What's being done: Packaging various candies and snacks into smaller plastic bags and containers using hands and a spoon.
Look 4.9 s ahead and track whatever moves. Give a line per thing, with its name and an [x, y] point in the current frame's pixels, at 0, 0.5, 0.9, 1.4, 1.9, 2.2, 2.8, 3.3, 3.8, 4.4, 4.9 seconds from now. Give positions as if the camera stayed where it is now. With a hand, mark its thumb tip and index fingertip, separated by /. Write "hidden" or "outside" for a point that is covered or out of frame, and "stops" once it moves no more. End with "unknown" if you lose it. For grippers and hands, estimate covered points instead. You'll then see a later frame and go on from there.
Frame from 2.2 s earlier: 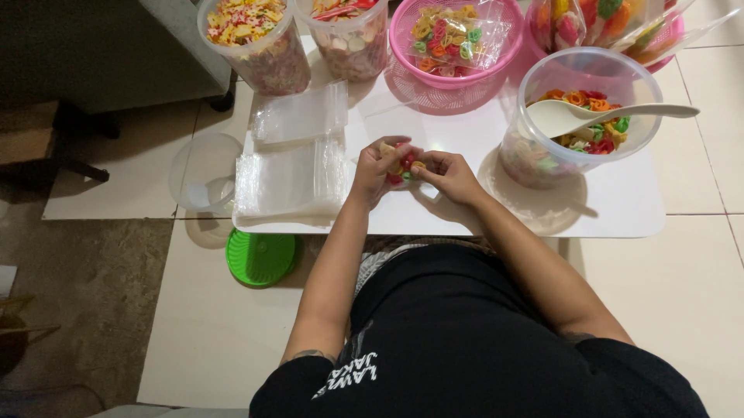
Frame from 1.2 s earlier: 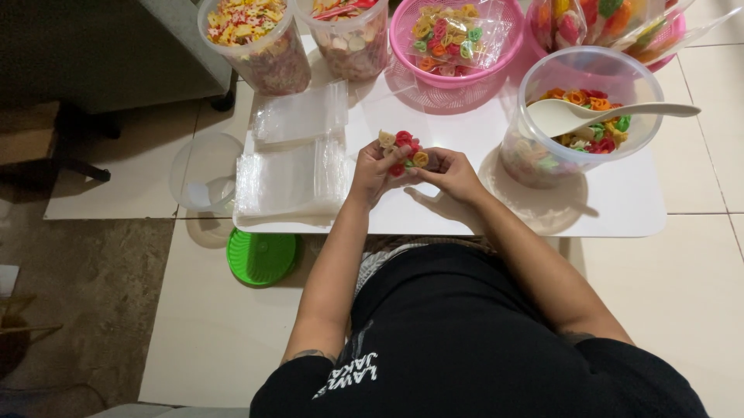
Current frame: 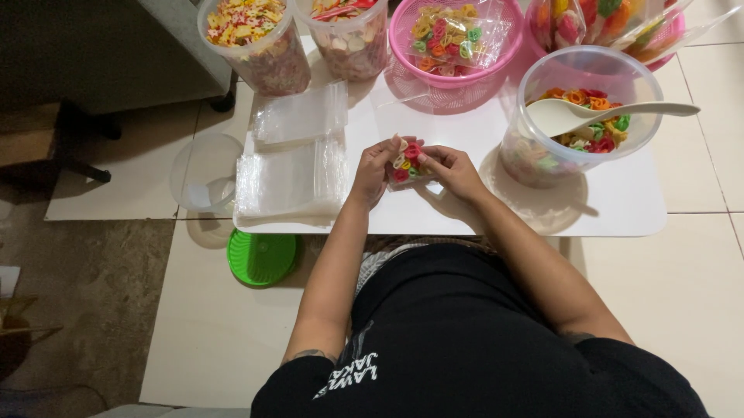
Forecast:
clear plastic tub of colorful ring snacks: [578, 120] [578, 120] [578, 120] [578, 120] [578, 120] [578, 120] [578, 116] [533, 139] [537, 145] stops
large white plastic spoon: [599, 113] [599, 113] [599, 113] [599, 113] [599, 113] [599, 113] [599, 113] [556, 134] [554, 122] [564, 135] [567, 129]
left hand: [404, 131]/[413, 143] [406, 136]/[416, 132] [401, 136]/[413, 128] [404, 139]/[415, 131] [394, 139]/[393, 122] [428, 154]/[387, 115] [425, 159]/[393, 112] [427, 164]/[398, 118] [434, 164]/[400, 119] [436, 166]/[401, 118] [434, 162]/[398, 113]
right hand: [415, 157]/[411, 149] [423, 150]/[413, 151] [412, 171]/[412, 149] [413, 163]/[415, 147] [417, 159]/[420, 142] [411, 172]/[411, 156] [518, 142]/[530, 128] [546, 128]/[563, 90] [559, 121]/[552, 123] [572, 137]/[580, 143] [572, 128]/[587, 136]

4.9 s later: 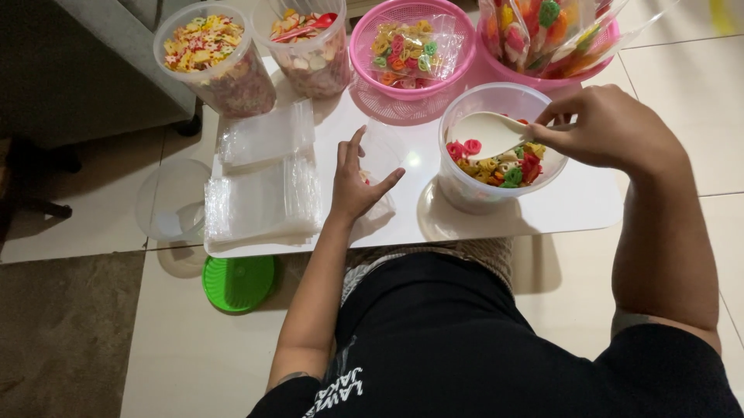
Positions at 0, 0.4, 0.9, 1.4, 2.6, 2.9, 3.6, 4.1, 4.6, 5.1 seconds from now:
large white plastic spoon: [522, 132] [529, 122] [479, 112] [494, 100] [504, 151] [511, 157] [518, 121] [471, 110] [507, 139] [582, 117]
left hand: [402, 173]/[363, 127] [404, 176]/[374, 129] [415, 186]/[382, 122] [415, 182]/[379, 122] [409, 182]/[376, 129] [409, 182]/[375, 129] [413, 186]/[384, 129] [418, 183]/[388, 135] [411, 176]/[374, 128] [370, 136]/[355, 125]
right hand: [524, 132]/[540, 138] [536, 123]/[553, 132] [485, 113]/[487, 114] [495, 106]/[507, 98] [504, 155]/[518, 155] [518, 159]/[529, 161] [523, 124]/[535, 126] [474, 112]/[483, 111] [515, 146]/[516, 140] [451, 190]/[464, 173]

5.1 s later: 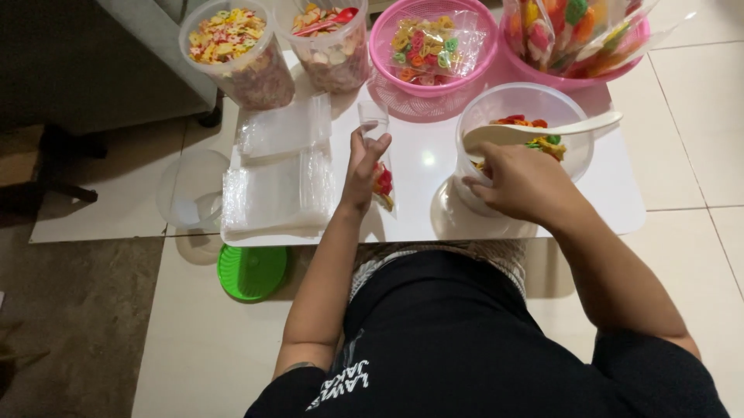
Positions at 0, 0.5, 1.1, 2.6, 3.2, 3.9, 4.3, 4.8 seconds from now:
small clear plastic bag of colorful snacks: [381, 172] [387, 170] [400, 155] [405, 157] [405, 153] stops
clear plastic tub of colorful ring snacks: [517, 145] [577, 132] stops
left hand: [389, 131]/[375, 120] [386, 144]/[368, 124] [390, 137]/[378, 121] [402, 155]/[404, 146] [407, 165]/[404, 150] [407, 164]/[406, 153] [407, 173]/[405, 151] [409, 177]/[407, 150]
right hand: [469, 188]/[483, 171] [526, 167]/[548, 163] [416, 163]/[410, 146] [401, 187]/[402, 170] [412, 178]/[407, 163] [417, 168]/[410, 164] [416, 162]/[410, 163] [421, 152]/[408, 163]

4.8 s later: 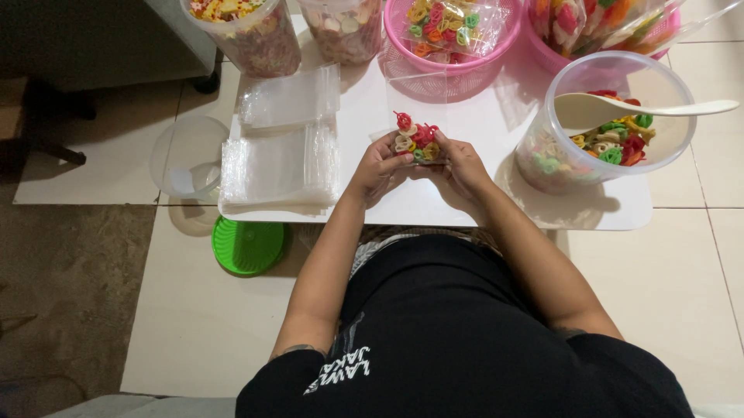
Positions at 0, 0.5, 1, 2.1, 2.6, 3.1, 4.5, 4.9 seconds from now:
small clear plastic bag of colorful snacks: [417, 134] [420, 134] [420, 135] [420, 137] [424, 138] [398, 140] stops
large white plastic spoon: [635, 110] [635, 110] [635, 110] [635, 110] [635, 110] [635, 110] [586, 108] [545, 133]
left hand: [417, 159]/[416, 132] [418, 165]/[417, 132] [413, 167]/[417, 132] [404, 137]/[414, 131] [428, 137]/[410, 116] [434, 148]/[390, 103] stops
right hand: [431, 134]/[416, 145] [426, 147]/[420, 142] [424, 149]/[417, 140] [419, 148]/[415, 144] [412, 156]/[418, 128] [470, 155]/[472, 135] [602, 106]/[595, 106] [567, 142]/[554, 144]

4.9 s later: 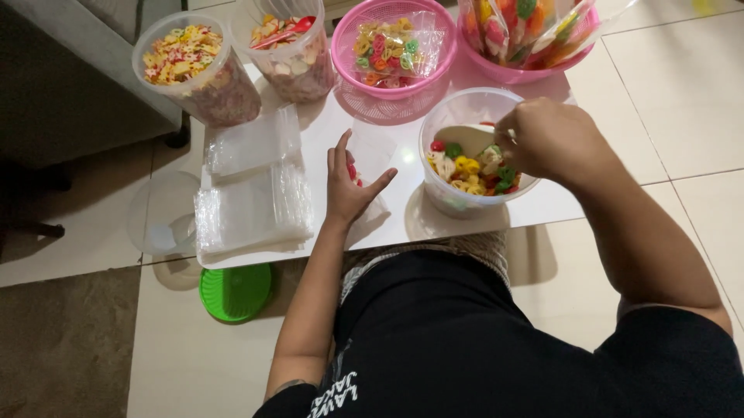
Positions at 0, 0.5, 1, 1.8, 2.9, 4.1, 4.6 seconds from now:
small clear plastic bag of colorful snacks: [363, 168] [363, 168] [363, 169] [365, 171] [376, 178] [362, 175] [366, 175]
large white plastic spoon: [493, 138] [506, 141] [508, 138] [507, 120] [462, 130] [514, 109] [488, 145]
left hand: [393, 172]/[350, 131] [394, 173]/[349, 130] [391, 172]/[350, 128] [393, 178]/[360, 132] [410, 195]/[377, 133] [392, 184]/[354, 134] [394, 183]/[358, 133]
right hand: [510, 145]/[501, 148] [511, 142]/[515, 153] [511, 138]/[521, 145] [520, 123]/[544, 140] [470, 130]/[481, 136] [517, 114]/[524, 110] [493, 149]/[496, 149]

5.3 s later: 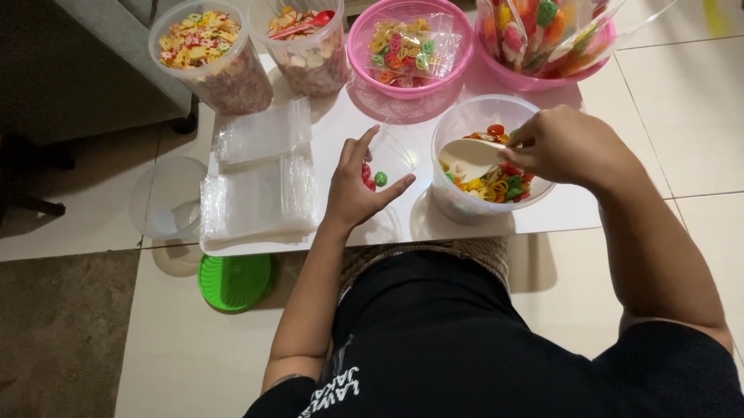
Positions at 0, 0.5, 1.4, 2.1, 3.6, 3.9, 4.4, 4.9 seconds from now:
large white plastic spoon: [502, 152] [521, 140] [503, 113] [501, 148] [518, 103] [492, 150] [502, 159] [515, 143]
right hand: [502, 155]/[512, 158] [522, 144]/[538, 152] [507, 118]/[516, 118] [501, 150]/[513, 153] [523, 108]/[538, 108] [511, 149]/[507, 155] [502, 160]/[516, 160] [520, 146]/[532, 156]

